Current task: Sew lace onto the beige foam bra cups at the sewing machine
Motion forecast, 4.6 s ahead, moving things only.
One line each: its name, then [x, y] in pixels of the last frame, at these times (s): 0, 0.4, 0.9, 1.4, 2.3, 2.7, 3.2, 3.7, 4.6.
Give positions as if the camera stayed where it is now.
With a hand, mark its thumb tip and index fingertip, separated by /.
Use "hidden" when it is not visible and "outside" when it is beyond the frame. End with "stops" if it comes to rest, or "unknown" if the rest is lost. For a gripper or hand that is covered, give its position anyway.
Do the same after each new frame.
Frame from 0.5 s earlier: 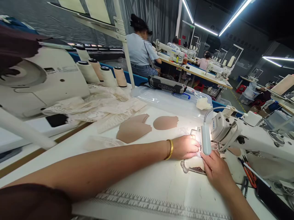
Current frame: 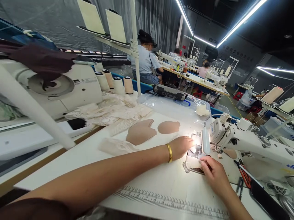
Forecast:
beige foam bra cup with lace: [192, 142] [176, 169] [178, 185] [180, 184] [191, 177] [194, 169] [195, 171] [196, 169] [196, 162]
left hand: [188, 148]/[192, 150] [173, 199]/[180, 192] [170, 161]/[177, 165] [176, 167]/[181, 167] [185, 174]/[182, 176] [186, 172]/[184, 174] [191, 171]/[188, 172] [189, 165]/[186, 165] [188, 154]/[188, 160]
right hand: [202, 161]/[199, 160] [185, 169]/[192, 153] [189, 187]/[200, 168] [191, 186]/[200, 169] [202, 162]/[197, 165] [207, 164]/[200, 165] [209, 162]/[200, 161] [210, 163]/[201, 160] [208, 167]/[201, 167]

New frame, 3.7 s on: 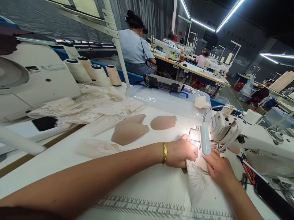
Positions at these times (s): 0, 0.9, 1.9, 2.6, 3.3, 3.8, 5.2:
beige foam bra cup with lace: [196, 168] [196, 161] [200, 157] [197, 161] [198, 155] [197, 150] [197, 148]
left hand: [188, 164]/[185, 165] [187, 152]/[186, 159] [190, 158]/[191, 157] [188, 168]/[190, 167] unknown
right hand: [211, 161]/[201, 158] [209, 165]/[201, 166] [214, 159]/[207, 153] [211, 160]/[203, 158] [210, 160]/[201, 152] [211, 159]/[202, 152] [208, 162]/[202, 163]

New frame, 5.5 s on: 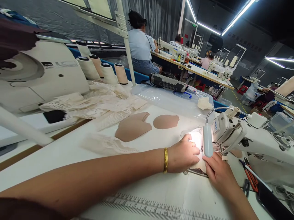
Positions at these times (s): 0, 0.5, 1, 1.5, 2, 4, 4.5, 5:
beige foam bra cup with lace: [197, 144] [193, 137] [196, 133] stops
cream lace piece: [107, 145] [107, 145] [118, 157] [154, 183] [176, 169] hidden hidden [194, 163]
left hand: [189, 159]/[189, 162] [187, 159]/[187, 163] [116, 161]/[123, 156] [165, 173]/[159, 167] [168, 144]/[169, 135] unknown
right hand: [208, 163]/[202, 161] [208, 161]/[202, 156] [202, 170]/[200, 165] [166, 188]/[169, 182] [193, 160]/[192, 169] unknown

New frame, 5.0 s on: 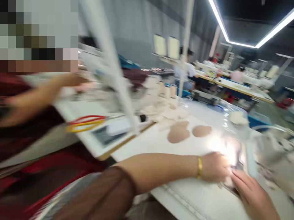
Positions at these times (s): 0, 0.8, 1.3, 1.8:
cream lace piece: [229, 176] [230, 176] [232, 168] [232, 164]
beige foam bra cup: hidden [231, 173] [232, 166] [231, 161]
left hand: [229, 184]/[223, 179] [229, 176]/[222, 173] unknown

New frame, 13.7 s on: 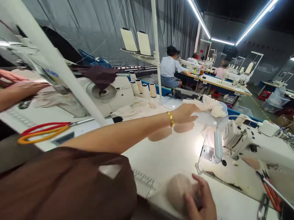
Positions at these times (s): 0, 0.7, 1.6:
beige foam bra cup with lace: [200, 106] [189, 106] [189, 106]
cream lace piece: [168, 194] [176, 194] [189, 179]
beige foam bra cup: [180, 191] [186, 201] [198, 191]
left hand: [197, 117]/[200, 113] [178, 187]/[188, 179] [196, 173]/[200, 170]
right hand: [187, 193]/[192, 177] [195, 204]/[211, 177] [204, 193]/[218, 174]

